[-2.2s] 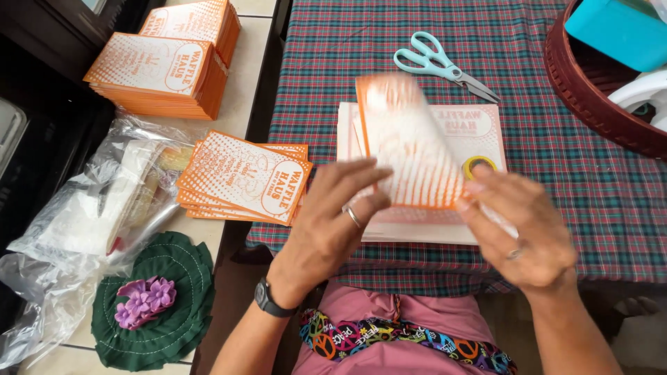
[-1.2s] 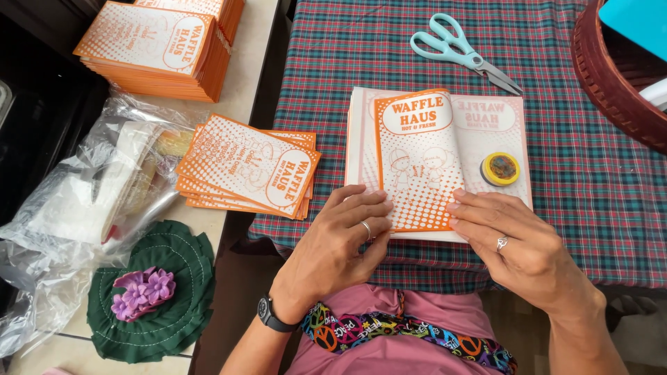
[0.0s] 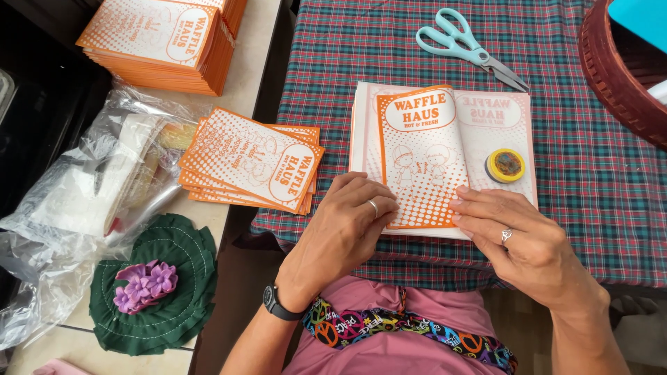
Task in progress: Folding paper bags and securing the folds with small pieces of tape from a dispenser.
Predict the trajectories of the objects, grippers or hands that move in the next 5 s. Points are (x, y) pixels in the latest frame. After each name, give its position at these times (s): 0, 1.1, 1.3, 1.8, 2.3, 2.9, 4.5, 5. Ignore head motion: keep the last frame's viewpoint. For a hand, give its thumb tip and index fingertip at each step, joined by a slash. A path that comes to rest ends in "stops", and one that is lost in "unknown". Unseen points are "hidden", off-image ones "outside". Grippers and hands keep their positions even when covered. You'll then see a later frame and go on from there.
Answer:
small round yellow tape dispenser: (504, 166) (514, 160) (463, 209) (517, 205) (517, 200) (465, 142) (513, 217) (605, 209)
left hand: (396, 209)/(394, 215) (398, 211)/(402, 208) (389, 216)/(416, 210) (388, 216)/(413, 209) (383, 215)/(419, 203) (395, 222)/(439, 214) (387, 206)/(402, 207) (399, 228)/(407, 221)
right hand: (465, 229)/(455, 221) (503, 174)/(514, 160) (448, 217)/(447, 196) (494, 211)/(510, 190) (490, 208)/(511, 187) (445, 157)/(453, 133) (499, 237)/(502, 212) (586, 210)/(604, 191)

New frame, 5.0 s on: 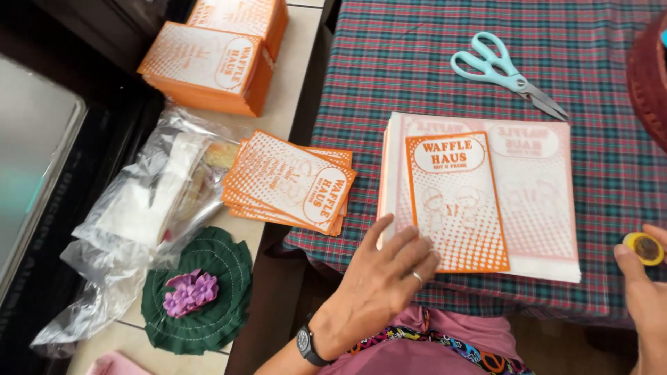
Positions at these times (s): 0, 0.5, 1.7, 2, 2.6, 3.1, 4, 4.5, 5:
folded orange Waffle Haus paper bag: (456, 203) (290, 162) (288, 171) stops
left hand: (425, 262)/(433, 255) (222, 168)/(216, 158) (417, 260)/(404, 225) (464, 272)/(444, 219) (473, 270)/(448, 217) (400, 263)/(380, 219) (403, 258)/(394, 235) (405, 263)/(392, 233) (404, 261)/(396, 237)
right hand: (621, 246)/(643, 228) (616, 241)/(649, 224) (532, 273)/(550, 238) (503, 211)/(525, 148) (466, 171)/(482, 111) (545, 291)/(576, 219) (544, 279)/(567, 243) (543, 277)/(571, 244) (544, 274)/(568, 251)

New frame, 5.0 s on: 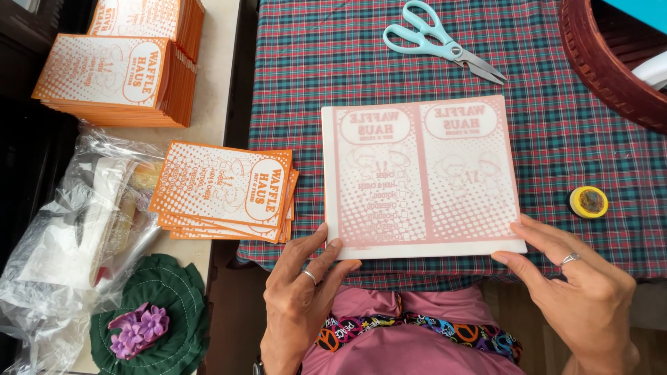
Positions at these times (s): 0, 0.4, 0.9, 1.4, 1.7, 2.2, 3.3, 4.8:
left hand: (355, 263)/(338, 242) (352, 266)/(337, 240) (341, 262)/(334, 243) (416, 264)/(395, 234) (426, 248)/(413, 239) stops
right hand: (497, 251)/(515, 226) (499, 251)/(515, 226) (497, 252)/(513, 228) (496, 255)/(512, 226) (498, 255)/(513, 227) (500, 256)/(514, 227) (450, 254)/(454, 244) (454, 244)/(454, 235)

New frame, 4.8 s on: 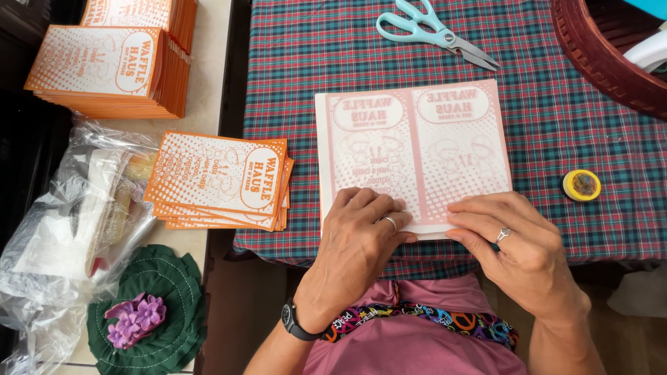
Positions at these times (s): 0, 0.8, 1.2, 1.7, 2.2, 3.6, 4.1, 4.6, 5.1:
left hand: (418, 228)/(408, 220) (420, 238)/(408, 217) (420, 236)/(407, 218) (416, 232)/(405, 222) (408, 222)/(405, 221) (416, 219)/(411, 216) (409, 214)/(410, 211) (409, 215)/(410, 213) (420, 222)/(409, 214)
right hand: (447, 226)/(448, 216) (448, 229)/(450, 218) (449, 233)/(449, 214) (447, 232)/(449, 215) (446, 232)/(449, 217) (517, 242)/(528, 207) (520, 236)/(529, 216) (519, 226)/(531, 217) (524, 209)/(535, 207)

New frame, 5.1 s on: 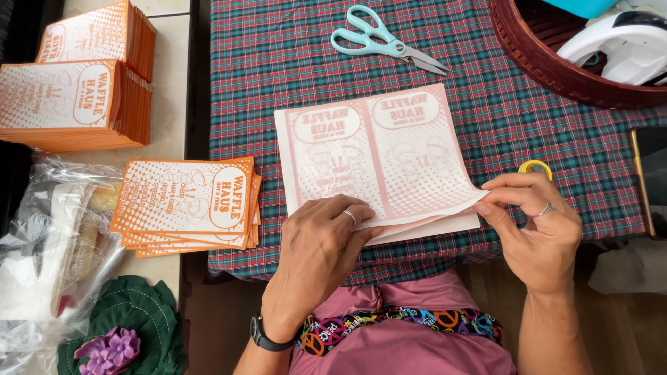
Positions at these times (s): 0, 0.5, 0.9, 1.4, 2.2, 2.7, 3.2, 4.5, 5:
unfolded pale Waffle Haus printed sheet: (377, 160) (378, 159) (375, 159) (375, 160) (399, 143) (408, 128) (410, 145) (408, 148) (397, 142)
left hand: (380, 224)/(369, 218) (361, 215)/(367, 222) (372, 219)/(365, 225) (364, 215)/(363, 221) (307, 169)/(268, 146) (327, 180)/(325, 183) (341, 185)/(330, 183) (337, 176)/(323, 191) (333, 182)/(319, 196)
right hand: (478, 202)/(487, 199) (479, 197)/(485, 194) (478, 193)/(485, 191) (507, 186)/(495, 182) (489, 174)/(507, 151) (454, 170)/(475, 146) (449, 173)/(485, 137) (442, 165)/(474, 128) (467, 180)/(477, 157)

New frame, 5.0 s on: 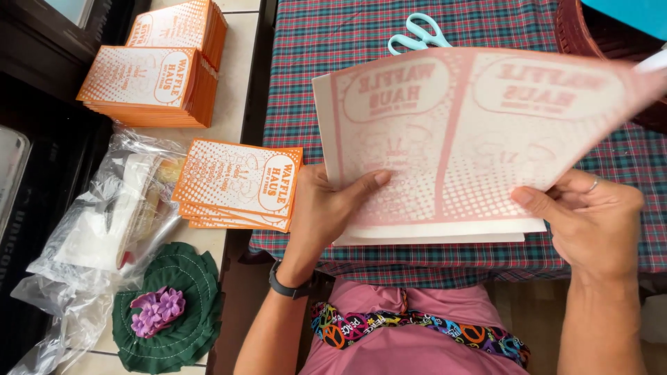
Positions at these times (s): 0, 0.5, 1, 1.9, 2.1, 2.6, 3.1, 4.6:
unfolded pale Waffle Haus printed sheet: (450, 146) (431, 153) (426, 163) stops
left hand: (385, 177)/(368, 189) (424, 238)/(423, 225) (403, 229)/(413, 219) (392, 232)/(407, 214) (360, 237)/(360, 227) (352, 233)/(347, 228) (352, 222)/(347, 222) (352, 222)/(344, 227)
right hand: (516, 192)/(529, 170) (503, 200)/(507, 183) (529, 181)/(543, 165) (433, 223)/(434, 225) (432, 223)/(434, 227) (432, 225)/(432, 227) (433, 226)/(439, 226) (435, 230)/(436, 223)

